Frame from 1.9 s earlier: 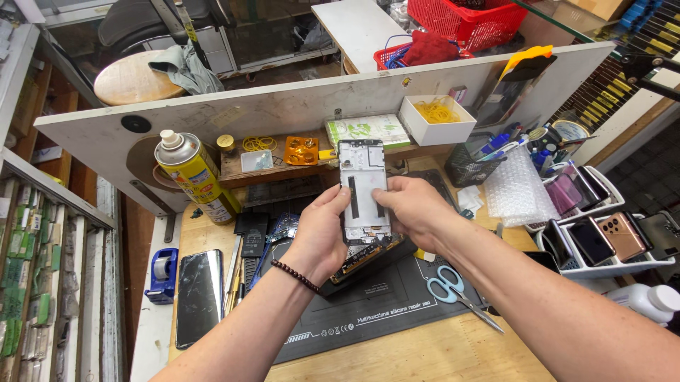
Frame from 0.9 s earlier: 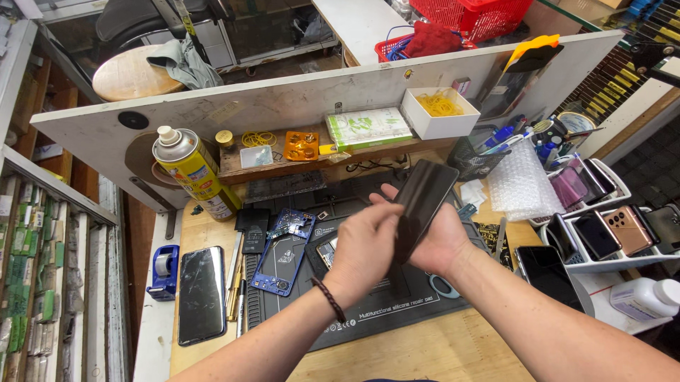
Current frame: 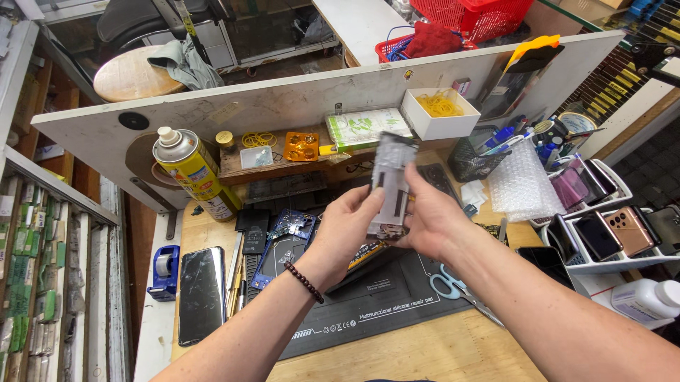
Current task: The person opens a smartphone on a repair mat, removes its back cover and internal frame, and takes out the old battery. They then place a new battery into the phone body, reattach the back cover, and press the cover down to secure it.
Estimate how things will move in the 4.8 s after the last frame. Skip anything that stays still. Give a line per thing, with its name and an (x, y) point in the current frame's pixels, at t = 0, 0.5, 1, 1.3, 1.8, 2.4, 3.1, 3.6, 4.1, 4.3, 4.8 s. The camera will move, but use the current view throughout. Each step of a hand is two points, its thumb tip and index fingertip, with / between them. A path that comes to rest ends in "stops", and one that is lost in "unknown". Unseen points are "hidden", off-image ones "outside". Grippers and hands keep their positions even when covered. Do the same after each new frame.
phone screen assembly with silver frame: (391, 187) (370, 190) (369, 197) (362, 204) (361, 200) (360, 195) (355, 192) (347, 194) stops
left hand: (373, 193)/(381, 191) (367, 193)/(376, 185) (371, 197)/(376, 188) (366, 197)/(367, 191) (365, 193)/(366, 188) (365, 190)/(367, 184) (357, 186)/(357, 183) (347, 188)/(346, 183) (351, 186)/(354, 180) (353, 188)/(357, 183) (352, 198)/(354, 187)
right hand: (414, 165)/(388, 180) (382, 182)/(371, 180) (379, 186)/(385, 201) (377, 199)/(379, 203) (377, 193)/(378, 198) (377, 194)/(380, 196) (375, 197)/(376, 198) (386, 201)/(378, 186) (381, 210)/(382, 208) (382, 210)/(386, 208) (440, 208)/(441, 195)

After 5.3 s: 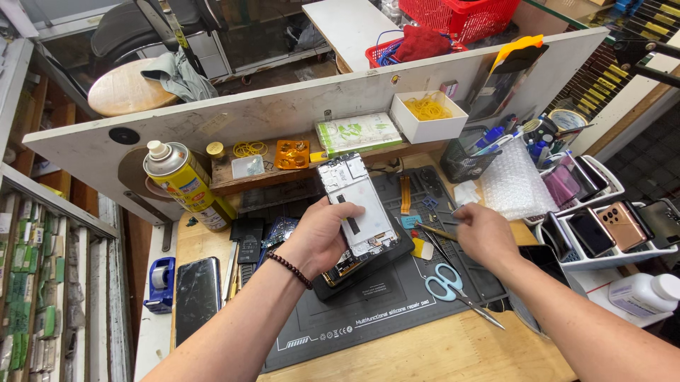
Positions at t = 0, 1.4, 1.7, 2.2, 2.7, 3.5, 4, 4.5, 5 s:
phone screen assembly with silver frame: (357, 205) (368, 209) (369, 207) (370, 206) (369, 206) (365, 196) (365, 196) (364, 194) (362, 191)
left hand: (360, 208)/(363, 195) (335, 182)/(377, 181) (338, 180)/(380, 180) (339, 179)/(378, 180) (335, 179)/(374, 180) (337, 172)/(374, 171) (333, 172)/(369, 172) (330, 168)/(367, 168) (327, 166)/(365, 166)
right hand: (461, 224)/(457, 214) (355, 204)/(366, 198) (354, 200)/(372, 195) (359, 198)/(373, 194) (359, 203)/(365, 197) (358, 195)/(377, 201) (363, 218)/(366, 206) stops

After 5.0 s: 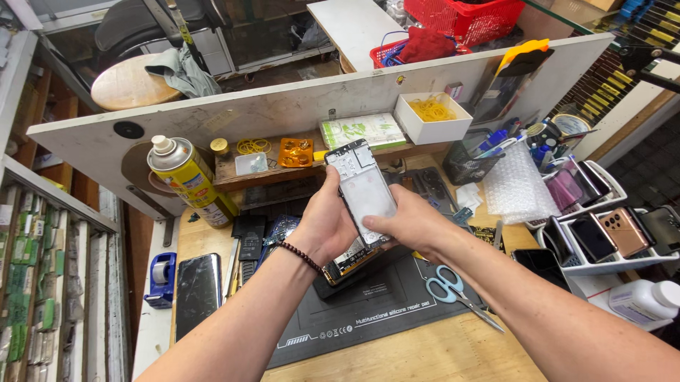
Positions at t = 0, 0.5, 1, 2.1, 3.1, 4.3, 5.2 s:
phone screen assembly with silver frame: (363, 193) (358, 195) (361, 195) (376, 226) (464, 199) (396, 221) (354, 205)
bubble wrap pouch: (513, 184) (513, 184) (513, 184) (513, 184) (513, 184) (511, 179) (380, 184)
left hand: (329, 167)/(367, 168) (323, 167)/(362, 168) (325, 168)/(363, 170) (344, 194)/(375, 198) (374, 199)/(385, 205) (391, 212)/(403, 206) (336, 197)/(341, 196)
right hand: (363, 220)/(370, 205) (368, 214)/(387, 182) (410, 194)/(407, 190) (450, 245)/(457, 246) (489, 180)/(440, 190) (505, 191)/(536, 175) (384, 206)/(383, 209)

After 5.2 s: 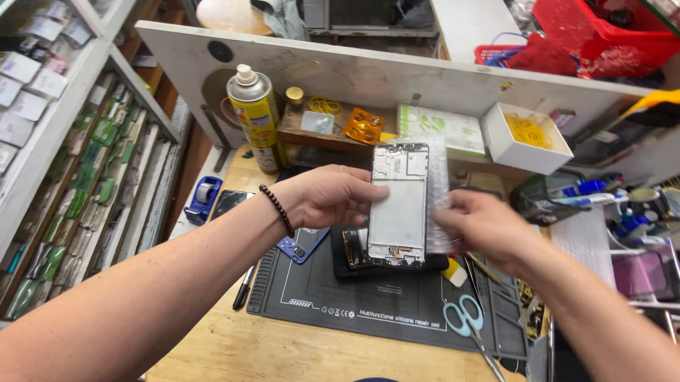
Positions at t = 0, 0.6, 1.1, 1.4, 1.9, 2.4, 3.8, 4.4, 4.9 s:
phone screen assembly with silver frame: (398, 205) (353, 195) (363, 196) (358, 204) (356, 208) (383, 201) (531, 228) (487, 267) (561, 214)
bubble wrap pouch: (433, 193) (320, 199) (334, 205) (330, 214) (327, 217) (380, 204) (415, 195) (406, 263) (419, 265)
left hand: (384, 189)/(388, 190) (327, 173)/(335, 181) (337, 176)/(338, 185) (334, 184)/(334, 192) (330, 189)/(330, 196) (364, 185)/(364, 191) (406, 183)/(407, 180) (413, 182)/(420, 234) (439, 267)/(438, 264)
right hand: (429, 217)/(427, 220) (366, 197)/(348, 201) (376, 193)/(357, 204) (368, 200)/(350, 213) (371, 204)/(350, 213) (397, 197)/(386, 181) (553, 231)/(529, 219) (507, 255)/(499, 245) (593, 222)/(587, 207)

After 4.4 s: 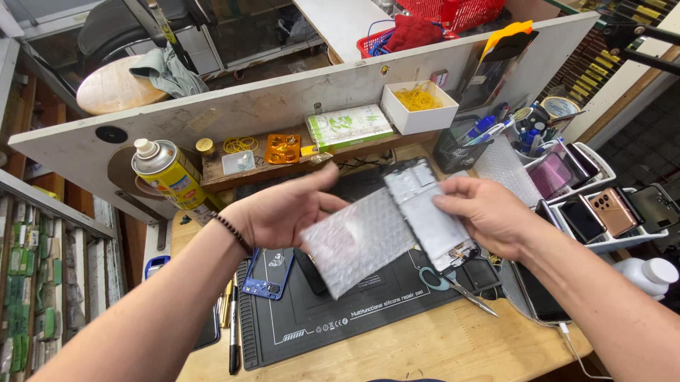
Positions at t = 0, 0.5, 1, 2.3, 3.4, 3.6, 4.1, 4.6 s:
phone screen assembly with silver frame: (429, 214) (462, 148) (417, 171) (498, 183) (487, 181) stops
bubble wrap pouch: (358, 241) (374, 238) (379, 239) (497, 184) (487, 182) stops
smartphone with exposed back: (297, 262) (297, 262) (297, 262) (297, 262) (365, 208) (361, 210) (351, 215) (350, 215)
left hand: (334, 172)/(361, 212) (391, 232)/(391, 230) (399, 210)/(408, 211) (310, 205)/(309, 200) (345, 202)/(357, 201) (345, 206)/(355, 203) (341, 210)/(354, 206) (340, 211)/(355, 207)
right hand: (439, 198)/(431, 193) (485, 144)/(477, 134) (436, 164)/(443, 146) (514, 181)/(506, 190) (385, 223)/(386, 199) (389, 223)/(388, 197) (382, 217)/(380, 233) (377, 247)/(376, 232)

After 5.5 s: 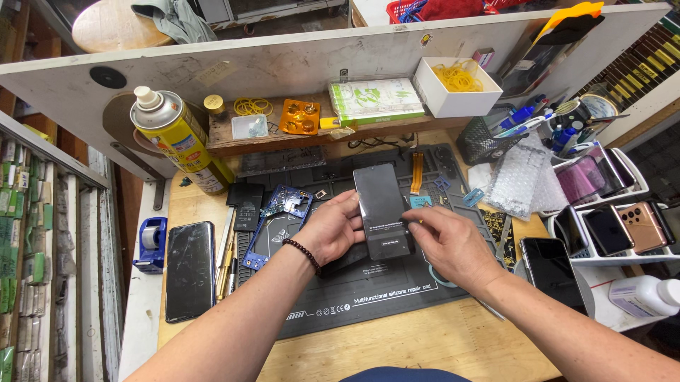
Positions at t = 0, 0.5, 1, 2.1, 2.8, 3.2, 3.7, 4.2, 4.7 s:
right hand: (413, 229)/(408, 216) (396, 235)/(410, 205) (408, 227)/(403, 216) (409, 241)/(405, 234) (388, 245)/(391, 219) (400, 227)/(392, 225) (402, 228)/(394, 225) (392, 186)/(391, 154) (409, 210)/(411, 207)

